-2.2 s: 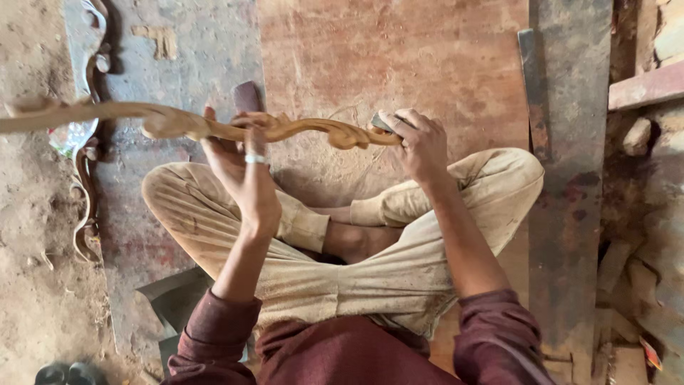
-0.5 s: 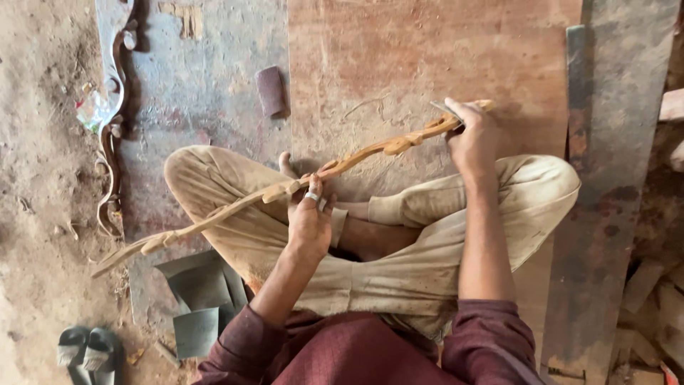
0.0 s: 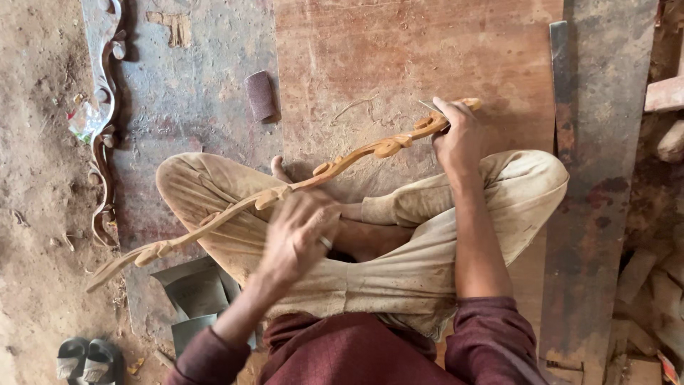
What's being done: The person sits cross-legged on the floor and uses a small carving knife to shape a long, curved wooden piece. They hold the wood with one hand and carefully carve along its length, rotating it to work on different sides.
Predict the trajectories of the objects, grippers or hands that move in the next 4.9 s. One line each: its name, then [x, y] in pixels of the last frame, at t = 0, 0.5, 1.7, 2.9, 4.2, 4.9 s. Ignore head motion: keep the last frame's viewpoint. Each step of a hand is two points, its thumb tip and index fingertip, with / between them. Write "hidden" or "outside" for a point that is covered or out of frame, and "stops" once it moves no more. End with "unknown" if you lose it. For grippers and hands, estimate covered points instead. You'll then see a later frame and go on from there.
long carved wooden piece: [280, 192] [311, 186] [316, 166] [322, 159] [342, 152] [326, 162]
small folded sandpaper: [432, 108] [462, 93] [369, 124] [353, 137] [363, 118] [371, 108]
left hand: [330, 222]/[335, 209] [324, 188]/[321, 185] [340, 164]/[328, 166] [353, 162]/[337, 161] [367, 162]/[354, 157] [346, 158]/[333, 149]
right hand: [441, 130]/[437, 99] [448, 113]/[478, 81] [370, 145]/[362, 111] [373, 141]/[362, 117] [371, 134]/[360, 116] [378, 132]/[364, 98]

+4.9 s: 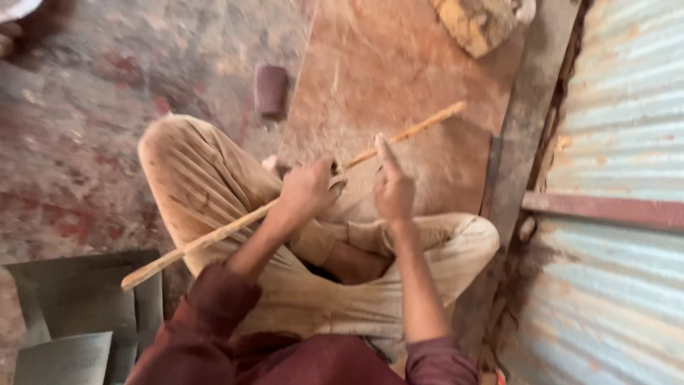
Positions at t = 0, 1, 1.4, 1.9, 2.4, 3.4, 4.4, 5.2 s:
long carved wooden piece: [318, 180] [316, 184] [319, 186] [316, 189] [316, 192] [311, 192] stops
small folded sandpaper: [382, 150] [372, 155] [352, 172] [346, 171] [354, 174] [364, 164] [373, 154] [373, 155]
left hand: [342, 182]/[329, 170] [335, 183]/[330, 180] [336, 181]/[330, 180] [333, 186]/[327, 183] [335, 188]/[331, 183] [331, 185]/[325, 180] [328, 186]/[319, 185] [328, 190]/[322, 186]
right hand: [381, 171]/[378, 139] [380, 183]/[367, 149] [369, 186]/[354, 160] [365, 182]/[343, 163] [362, 190]/[345, 161] [369, 189]/[365, 162] [355, 194]/[345, 174] [375, 188]/[366, 162]

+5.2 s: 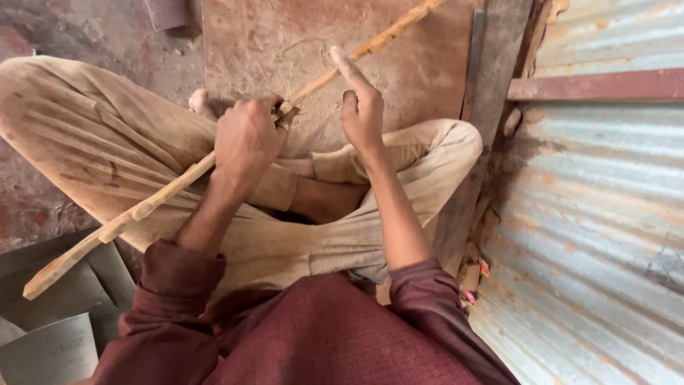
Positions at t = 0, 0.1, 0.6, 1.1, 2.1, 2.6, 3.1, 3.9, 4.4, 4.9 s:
small folded sandpaper: [338, 60] [326, 79] [326, 75] [348, 57] [343, 74] [318, 83] [325, 78] [339, 89] [338, 89] [325, 83]
left hand: [289, 116]/[280, 113] [294, 116]/[281, 111] [292, 113]/[277, 111] [292, 108]/[280, 104] [296, 110]/[280, 106] [296, 111]/[281, 105] [290, 112]/[275, 106] [288, 113]/[269, 106] [284, 112]/[265, 103] [287, 107]/[272, 101]
right hand: [347, 104]/[331, 72] [336, 108]/[320, 76] [328, 112]/[328, 117] [352, 104]/[346, 61] [354, 101]/[350, 56] [344, 97]/[333, 59] [333, 95]/[332, 57] [356, 98]/[337, 64] [348, 101]/[335, 62] [335, 97]/[322, 70]

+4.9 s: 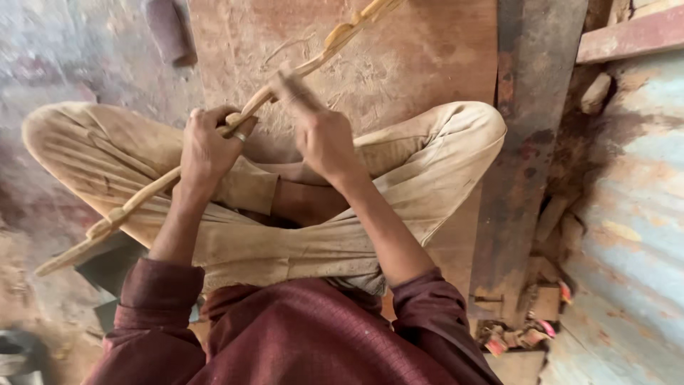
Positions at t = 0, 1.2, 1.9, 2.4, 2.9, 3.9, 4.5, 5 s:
long carved wooden piece: [228, 126] [229, 132] [236, 139] [238, 139] [239, 130] [239, 128] [228, 131] [155, 126]
small folded sandpaper: [293, 89] [250, 108] [260, 117] [261, 118] [303, 70] [311, 70] [314, 71] [260, 96]
left hand: [253, 121]/[243, 117] [248, 123]/[243, 124] [248, 132]/[251, 116] [250, 132]/[253, 115] [251, 130]/[251, 115] [263, 122]/[252, 114] [277, 117]/[258, 78] [224, 114]/[215, 97]
right hand: [310, 101]/[283, 77] [287, 117]/[248, 96] [299, 133]/[262, 106] [296, 129]/[267, 105] [326, 100]/[303, 58] [326, 92]/[312, 57] [301, 98]/[300, 61] [273, 120]/[259, 93]

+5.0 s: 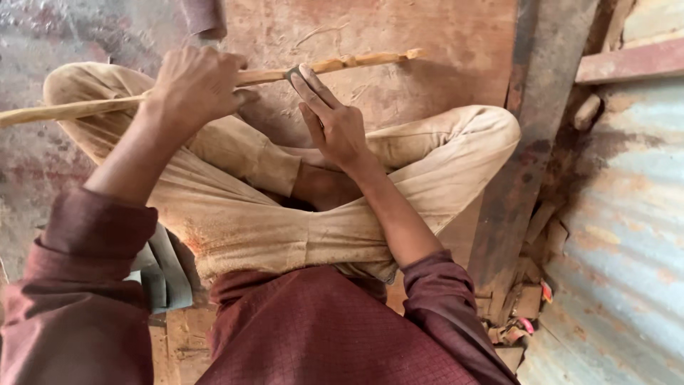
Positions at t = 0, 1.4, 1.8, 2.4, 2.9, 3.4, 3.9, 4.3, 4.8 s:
long carved wooden piece: [176, 94] [181, 87] [177, 77] [185, 78] [177, 73] [186, 86] [192, 83] [199, 88] [223, 72]
small folded sandpaper: [296, 76] [313, 75] [307, 56] [302, 34] [303, 23] [295, 33] [296, 38] [306, 62] [299, 47]
left hand: [249, 92]/[240, 75] [250, 58]/[251, 62] [256, 49]/[255, 54] [259, 54]/[259, 58] [261, 50]/[260, 56] [260, 60]/[259, 58] [260, 58]/[259, 66] [274, 32]/[274, 35] [291, 52]/[288, 53]
right hand: [304, 102]/[297, 72] [313, 90]/[304, 50] [312, 90]/[303, 54] [305, 68]/[299, 41] [302, 52]/[296, 25] [303, 65]/[291, 36] [309, 70]/[300, 48] [312, 62]/[301, 35] [301, 76]/[291, 49]

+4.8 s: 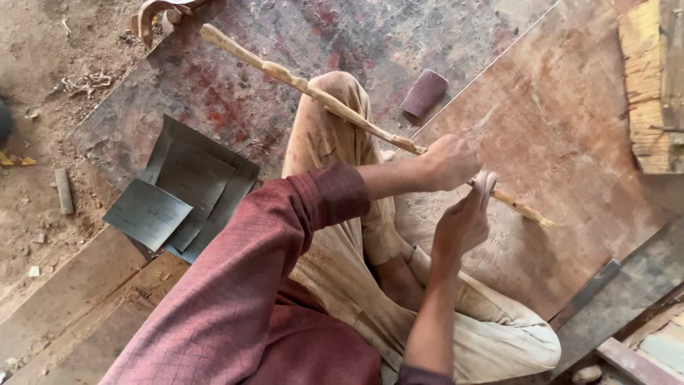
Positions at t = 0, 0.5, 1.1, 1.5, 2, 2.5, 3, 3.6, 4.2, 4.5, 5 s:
long carved wooden piece: [404, 143] [391, 144] [390, 142] [387, 137] [371, 144] [373, 138] [381, 125] [379, 126] [389, 125] [387, 134] [390, 134]
small folded sandpaper: [484, 185] [475, 184] [479, 184] [497, 211] [513, 206] [510, 216] [520, 191] [520, 221] [528, 185] [511, 194] [501, 207]
left hand: [462, 174]/[458, 172] [457, 170]/[456, 169] [449, 169]/[447, 167] [446, 165]/[447, 165] [449, 185]/[445, 182] [461, 184]/[457, 183] [456, 186]/[448, 186] [456, 186]/[449, 183] [459, 186]/[451, 185] [456, 194]/[451, 192] [465, 194]/[457, 191]
right hand: [467, 200]/[477, 181] [462, 196]/[463, 182] [471, 195]/[487, 173] [484, 226]/[503, 213] [501, 212]/[521, 188] [510, 209]/[544, 177] [492, 213]/[518, 184] [496, 235]/[517, 220] [501, 216]/[520, 178] [494, 228]/[505, 186] [489, 246]/[493, 211]

